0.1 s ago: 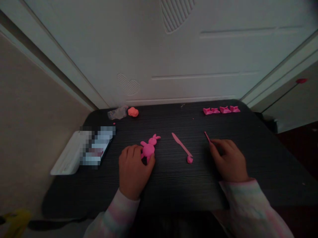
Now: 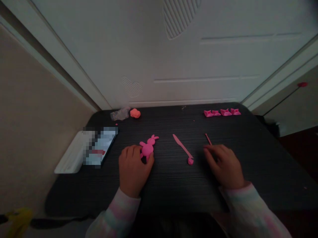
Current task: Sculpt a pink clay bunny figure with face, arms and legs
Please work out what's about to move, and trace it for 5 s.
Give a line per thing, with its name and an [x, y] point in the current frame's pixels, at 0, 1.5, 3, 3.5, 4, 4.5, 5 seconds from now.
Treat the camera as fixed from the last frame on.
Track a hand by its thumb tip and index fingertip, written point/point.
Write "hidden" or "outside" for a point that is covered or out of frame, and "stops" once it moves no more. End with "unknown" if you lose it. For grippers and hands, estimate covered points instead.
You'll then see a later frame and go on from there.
thin pink sculpting stick: [211, 143] [213, 150] stops
small pink clay piece: [190, 161] [173, 172] [167, 178] [172, 178] [167, 178] [169, 176] [169, 179]
left hand: [151, 154]/[143, 150] [171, 178]/[174, 170] [166, 183]/[165, 188] [173, 189]/[176, 183] [168, 185]/[169, 185] [166, 182]/[172, 180] [168, 182]/[173, 177]
right hand: [204, 152]/[203, 149] [168, 175]/[173, 174] [164, 190]/[168, 176] [172, 182]/[175, 173] [168, 186]/[169, 177] [167, 187]/[164, 175] [166, 189]/[170, 192]

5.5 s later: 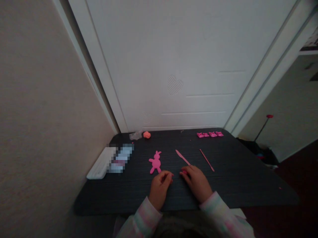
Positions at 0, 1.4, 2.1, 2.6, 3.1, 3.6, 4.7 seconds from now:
small pink clay piece: [184, 173] hidden hidden hidden [179, 170] [176, 171] hidden
left hand: [172, 174]/[174, 179] [170, 173]/[173, 177] [170, 174]/[172, 177] [168, 173]/[171, 177] [160, 164]/[150, 154] [156, 164]/[152, 154] [148, 159]/[146, 154]
right hand: [181, 173]/[179, 171] [175, 197]/[172, 176] [171, 199]/[171, 176] [173, 196]/[172, 174] [174, 187]/[173, 171] [174, 185]/[169, 172] [165, 201]/[161, 176]

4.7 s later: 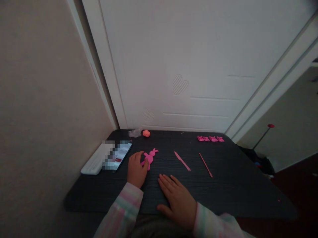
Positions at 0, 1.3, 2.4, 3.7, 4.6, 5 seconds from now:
pink clay bunny: [149, 159] [149, 160] [162, 152] [163, 154] stops
small pink clay piece: hidden [166, 172] [179, 180] [176, 175] stops
left hand: [146, 158]/[144, 152] [136, 156]/[133, 150] [165, 154]/[159, 152] [150, 153]/[152, 154] stops
right hand: [160, 203]/[158, 177] [160, 187]/[163, 169] [181, 183]/[177, 177] [171, 195]/[171, 176] [169, 193]/[169, 174] [170, 189]/[171, 172]

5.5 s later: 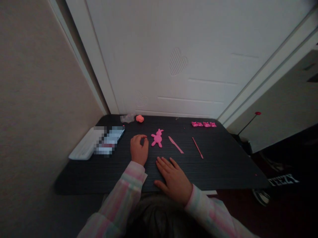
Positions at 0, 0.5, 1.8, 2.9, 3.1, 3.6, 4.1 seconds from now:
small pink clay piece: hidden hidden hidden [153, 161] [160, 154] [151, 159] hidden
left hand: [145, 139]/[147, 138] [143, 139]/[145, 138] [139, 139]/[141, 138] stops
right hand: [157, 180]/[157, 161] [159, 174]/[160, 157] [154, 177]/[154, 159] [151, 183]/[150, 163] [157, 171]/[158, 155] [153, 179]/[151, 161] [155, 171]/[154, 156]

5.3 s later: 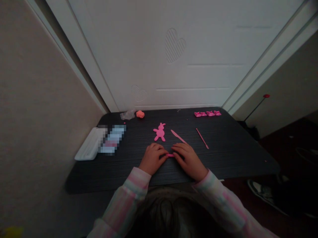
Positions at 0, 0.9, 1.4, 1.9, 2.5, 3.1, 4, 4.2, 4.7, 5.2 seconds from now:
small pink clay piece: [170, 155] [166, 158] [166, 158] [172, 163] [174, 162] [173, 162] [172, 162] [172, 162] [173, 162] [167, 154]
left hand: [169, 156]/[169, 155] [154, 147]/[158, 147] [153, 146]/[157, 146] [153, 146]/[157, 145] [152, 146]/[156, 145] [152, 146]/[156, 145] [151, 146]/[155, 145] [153, 146]/[156, 146] [173, 167]/[175, 159] [167, 156]/[167, 153]
right hand: [175, 154]/[171, 149] [163, 157]/[170, 157] [163, 157]/[169, 159] [162, 152]/[169, 154] [163, 149]/[169, 153] [162, 150]/[168, 155] [162, 149]/[169, 154] [161, 152]/[167, 155] [179, 139]/[179, 137] [187, 139]/[183, 138]

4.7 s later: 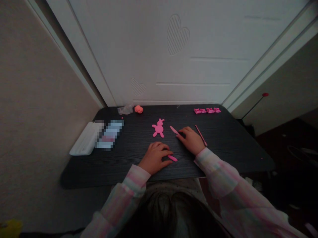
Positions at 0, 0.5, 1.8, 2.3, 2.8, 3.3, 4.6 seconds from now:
pink plastic clay knife: [178, 134] [184, 135] [175, 151] [175, 153] [176, 152] [183, 147] [178, 140]
small pink clay piece: [172, 158] [166, 150] [168, 151] [168, 151] [168, 150] [168, 150] [170, 146]
left hand: [172, 163]/[174, 155] [166, 152]/[166, 149] [169, 151]/[169, 151] [169, 151]/[168, 151] [169, 151]/[169, 151] [168, 151]/[169, 150] [170, 147]/[172, 148]
right hand: [178, 135]/[178, 133] [186, 136]/[183, 134] [177, 154]/[175, 155] [176, 156]/[175, 156] [177, 154]/[176, 155] [183, 148]/[181, 145] [174, 148]/[171, 145]

